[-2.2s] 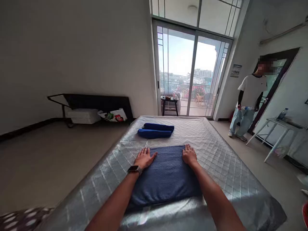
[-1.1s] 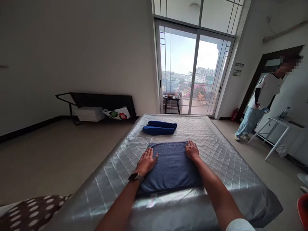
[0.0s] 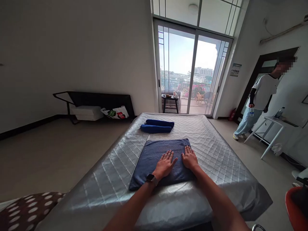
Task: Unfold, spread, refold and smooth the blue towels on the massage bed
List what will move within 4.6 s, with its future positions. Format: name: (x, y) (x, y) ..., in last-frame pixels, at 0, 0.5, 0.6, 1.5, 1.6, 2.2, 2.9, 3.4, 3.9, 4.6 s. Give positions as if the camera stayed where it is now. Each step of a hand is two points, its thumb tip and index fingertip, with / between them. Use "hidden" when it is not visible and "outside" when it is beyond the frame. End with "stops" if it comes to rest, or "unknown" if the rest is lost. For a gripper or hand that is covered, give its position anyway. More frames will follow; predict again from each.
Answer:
left hand: (174, 159)/(172, 153) (150, 167)/(144, 159) (151, 167)/(145, 159) (169, 173)/(170, 163) (161, 173)/(163, 164) (146, 177)/(148, 167) (167, 174)/(167, 164) (149, 180)/(151, 172) (150, 179)/(151, 171) (164, 160)/(162, 153)
right hand: (182, 153)/(185, 146) (183, 157)/(186, 150) (184, 163)/(186, 155) (184, 167)/(186, 158) (184, 167)/(186, 158) (184, 167)/(187, 158) (184, 167)/(187, 158) (184, 167)/(187, 158) (183, 156)/(186, 150) (183, 157)/(186, 150)

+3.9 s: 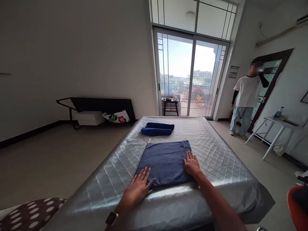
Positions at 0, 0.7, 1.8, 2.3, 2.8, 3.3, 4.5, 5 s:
gray-blue square towel: (167, 161) (167, 161) (167, 161) (167, 161) (167, 161) (167, 161) (182, 185) (196, 181)
left hand: (152, 180)/(152, 172) (165, 162)/(163, 155) (169, 148)/(167, 143) (157, 146)/(154, 142) (144, 161)/(146, 156) (139, 189)/(142, 182) (135, 184)/(140, 187) unknown
right hand: (184, 157)/(187, 151) (184, 158)/(186, 151) (182, 145)/(183, 140) (182, 145)/(184, 141) (185, 148)/(183, 144) (194, 180)/(191, 177) (237, 162)/(232, 156) (234, 142)/(230, 139)

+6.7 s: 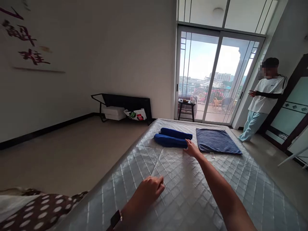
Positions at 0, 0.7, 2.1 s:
long royal blue towel: (171, 142) (187, 191) (211, 217)
left hand: (159, 183)/(160, 188) (168, 183)/(171, 174) outside
right hand: (184, 149)/(183, 139) (215, 195)/(207, 183) outside

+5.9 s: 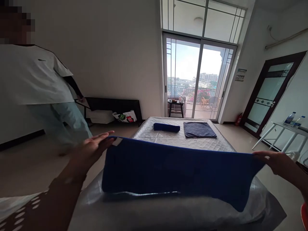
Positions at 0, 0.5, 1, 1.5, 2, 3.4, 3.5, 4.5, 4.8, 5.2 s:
long royal blue towel: (178, 172) (176, 130) (176, 157) (175, 161) stops
left hand: (117, 137)/(114, 136) (121, 116)/(109, 117) (133, 173)/(129, 170) (126, 183)/(123, 182) (129, 164)/(128, 164) (146, 151)/(143, 146) stops
right hand: (258, 155)/(254, 159) (235, 131)/(233, 132) (227, 167)/(224, 168) (229, 174)/(226, 175) (211, 157)/(209, 158) (186, 147)/(188, 143) (177, 149)/(178, 144) (204, 146)/(206, 143) (176, 154)/(178, 149) (197, 150)/(200, 145)

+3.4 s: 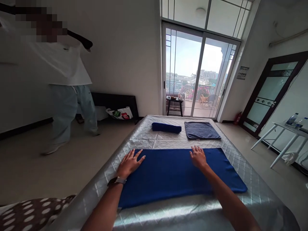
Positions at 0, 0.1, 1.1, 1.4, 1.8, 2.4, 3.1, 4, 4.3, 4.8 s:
left hand: (144, 155)/(140, 149) (144, 156)/(140, 149) (144, 156)/(140, 149) (143, 156)/(141, 149) (144, 156)/(141, 149) (144, 156)/(141, 149) (144, 156)/(141, 149) (143, 156)/(141, 149) (143, 156)/(140, 149) (146, 173)/(147, 162)
right hand: (190, 152)/(191, 146) (180, 154)/(181, 148) (209, 149)/(211, 146) (178, 158)/(180, 152) (201, 153)/(203, 148) (181, 155)/(182, 148) (215, 152)/(218, 147) (187, 164)/(190, 155) (218, 159)/(221, 154) (220, 160)/(222, 153)

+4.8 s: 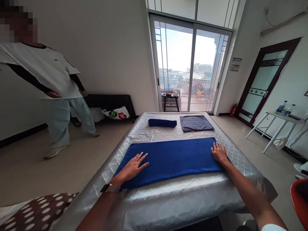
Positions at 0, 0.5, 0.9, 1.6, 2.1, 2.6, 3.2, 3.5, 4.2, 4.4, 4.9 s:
left hand: (146, 163)/(146, 154) (152, 176)/(151, 162) (151, 182)/(150, 169) (144, 181)/(151, 176) (149, 179)/(153, 177) (163, 177)/(167, 177) (189, 178)/(188, 180) (209, 180)/(212, 175) (219, 179)/(221, 171) (191, 163)/(196, 160) (139, 149)/(137, 144)
right hand: (212, 147)/(214, 142) (164, 169)/(165, 158) (190, 172)/(189, 167) (204, 168)/(202, 162) (215, 163)/(210, 163) (217, 168)/(213, 169) (210, 157)/(207, 154) (205, 144)/(206, 140) (206, 141)/(206, 137) (208, 141)/(208, 137) (209, 140)/(208, 137)

